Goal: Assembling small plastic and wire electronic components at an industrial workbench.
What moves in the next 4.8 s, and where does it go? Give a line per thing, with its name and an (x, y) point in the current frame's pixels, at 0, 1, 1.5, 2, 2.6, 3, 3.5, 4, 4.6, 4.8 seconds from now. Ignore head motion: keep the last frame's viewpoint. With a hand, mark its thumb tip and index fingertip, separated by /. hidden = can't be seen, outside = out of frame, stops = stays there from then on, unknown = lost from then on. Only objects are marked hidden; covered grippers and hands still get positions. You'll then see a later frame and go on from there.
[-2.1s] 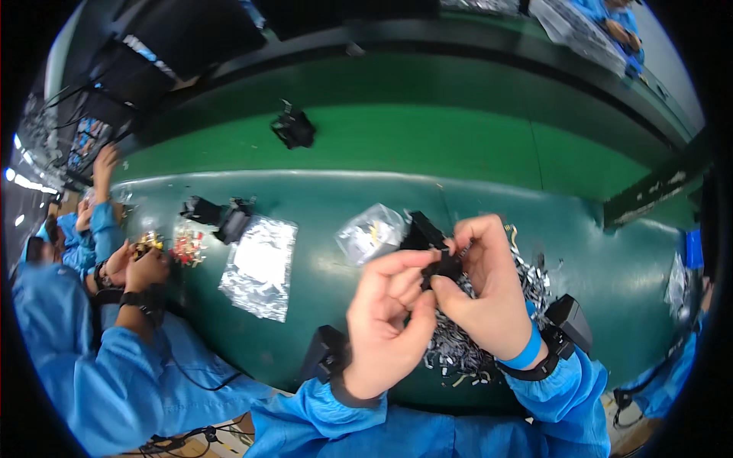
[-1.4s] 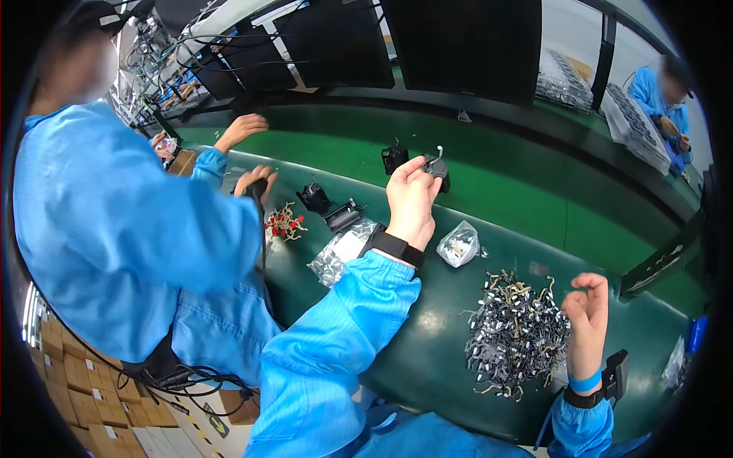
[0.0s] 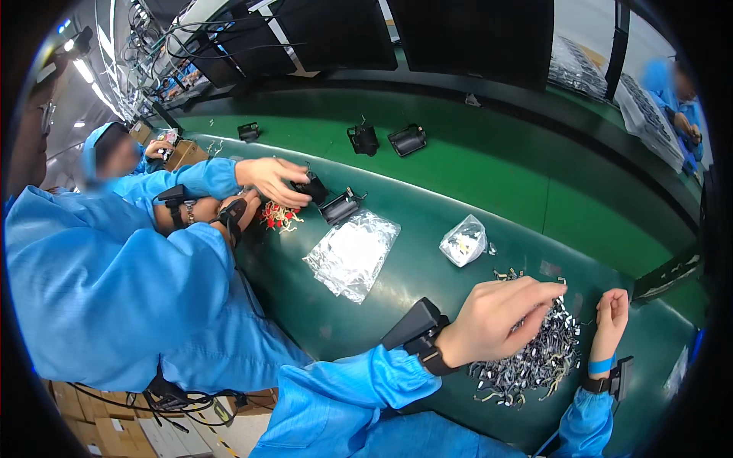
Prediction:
black plastic housing: (340, 207) (340, 207) (331, 182) (255, 140) stops
small pile of red and yellow cables: (278, 214) (278, 214) (278, 214) (278, 214) (278, 214) (273, 205) (267, 204) (252, 191) stops
left hand: (535, 308)/(559, 289) (469, 240)/(475, 228) (348, 199)/(337, 189) (366, 214)/(352, 184) (306, 224)/(252, 212) (290, 194)/(272, 187) (288, 230)/(274, 210) (274, 197)/(258, 182) (352, 273)/(323, 246) (336, 263)/(324, 257)

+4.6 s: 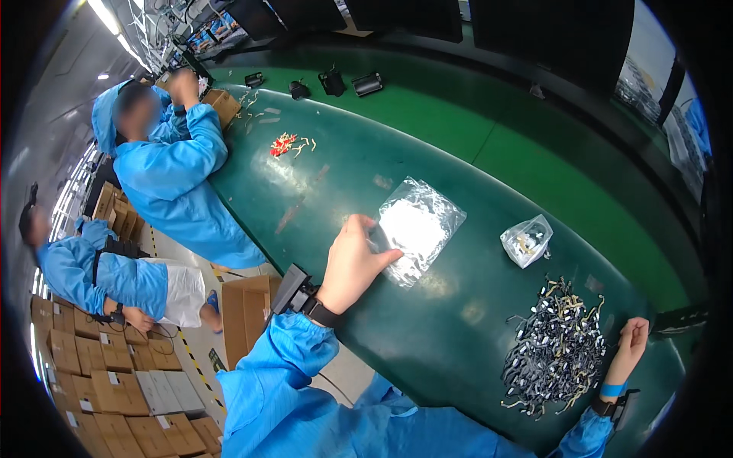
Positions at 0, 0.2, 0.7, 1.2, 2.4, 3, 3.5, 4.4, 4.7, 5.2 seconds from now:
small pile of red and yellow cables: (287, 144) (287, 144) (287, 144) (287, 144) (287, 144) (287, 144) (287, 144) (287, 144) (265, 147) (261, 145)
flat clear plastic bag with white label: (415, 229) (411, 224) (403, 233) (318, 174) (470, 294) stops
single yellow flex cable: hidden hidden hidden (414, 204) (365, 164) (305, 126) stops
left hand: (394, 252)/(366, 218) (379, 240)/(367, 232) (361, 257)/(355, 259) (273, 189)/(271, 191) (403, 206)/(398, 163) (312, 133)/(293, 116) (354, 148)/(332, 124) (329, 187)/(310, 158) (303, 152)/(282, 138) (363, 140)/(345, 117)

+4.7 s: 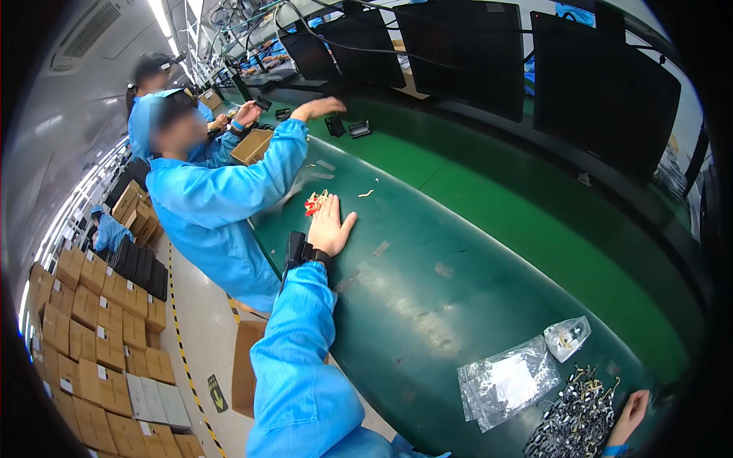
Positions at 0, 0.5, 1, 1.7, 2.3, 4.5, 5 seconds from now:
left hand: (355, 216)/(334, 196) (420, 215)/(403, 187) (387, 194)/(362, 172) (375, 245)/(368, 227) (511, 372)/(515, 321) (591, 401)/(625, 391) (530, 309)/(542, 294)
right hand: (634, 396)/(634, 398) (634, 396)/(634, 399) (631, 393)/(631, 398) (635, 381)/(635, 381) (643, 389)/(642, 389) unknown

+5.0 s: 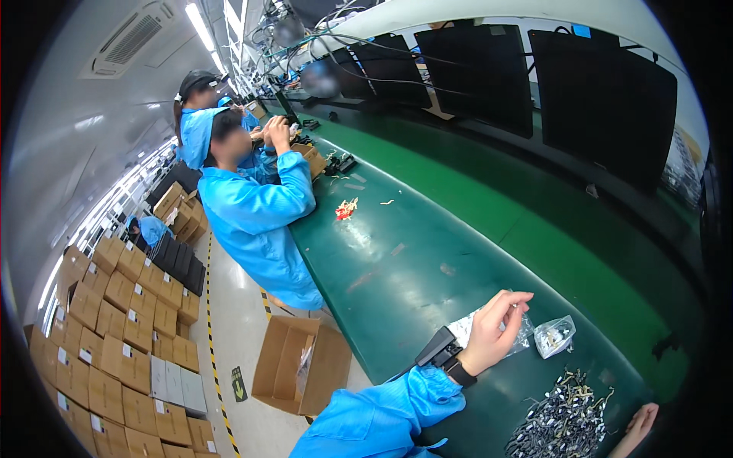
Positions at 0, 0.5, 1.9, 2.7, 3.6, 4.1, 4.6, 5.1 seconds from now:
left hand: (518, 307)/(528, 293) (514, 312)/(526, 303) (495, 286)/(507, 269) (517, 359)/(524, 354) (541, 285)/(548, 284) (542, 274)/(549, 274) (539, 282)/(545, 281) (545, 286)/(549, 285)

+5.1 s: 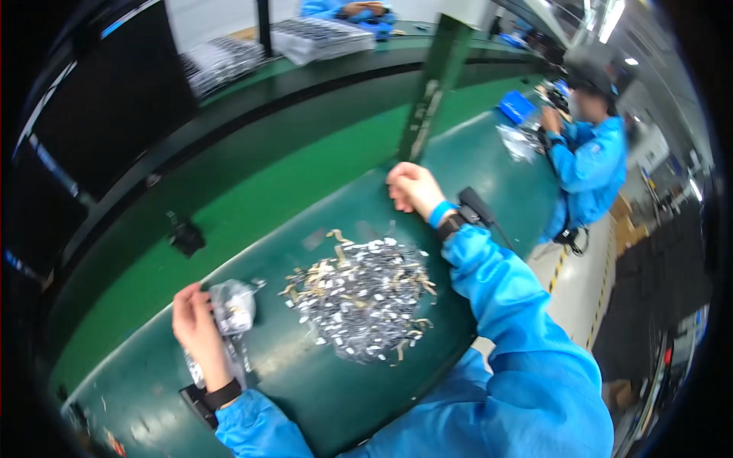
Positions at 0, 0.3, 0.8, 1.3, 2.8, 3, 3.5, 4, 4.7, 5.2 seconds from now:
left hand: (198, 293)/(200, 286) (194, 298)/(199, 292) (143, 382)/(138, 367) (197, 365)/(196, 357) (223, 385)/(222, 376) (235, 389)/(233, 380) (255, 381)/(254, 371) (354, 424)/(348, 417) unknown
right hand: (393, 181)/(390, 183) (387, 192)/(387, 194) (388, 196)/(385, 196) (390, 208)/(390, 208) (401, 191)/(402, 195) (404, 187)/(406, 191) (410, 178)/(414, 184) (395, 179)/(398, 184) (386, 187)/(389, 192) (390, 182)/(392, 186)

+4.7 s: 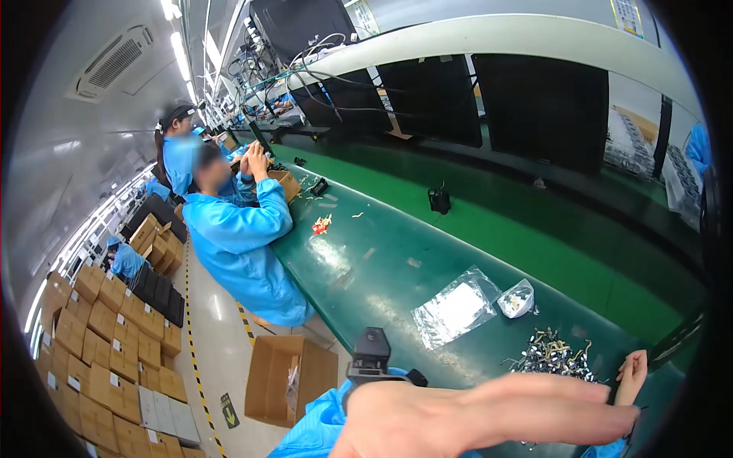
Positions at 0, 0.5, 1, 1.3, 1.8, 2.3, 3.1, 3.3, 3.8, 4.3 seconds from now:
large pile of black and gold flex cables: (552, 366) (552, 366) (552, 366) (552, 366) (549, 374) (551, 378) (542, 388) (546, 383) (538, 380) (550, 381)
right hand: (631, 356)/(629, 361) (635, 357)/(632, 362) (635, 357)/(633, 361) (621, 365)/(622, 360) (595, 363)/(606, 342) (599, 382)/(605, 368) (552, 414)/(568, 378) (572, 399)/(577, 379) (527, 426)/(556, 376) (560, 407)/(568, 378)

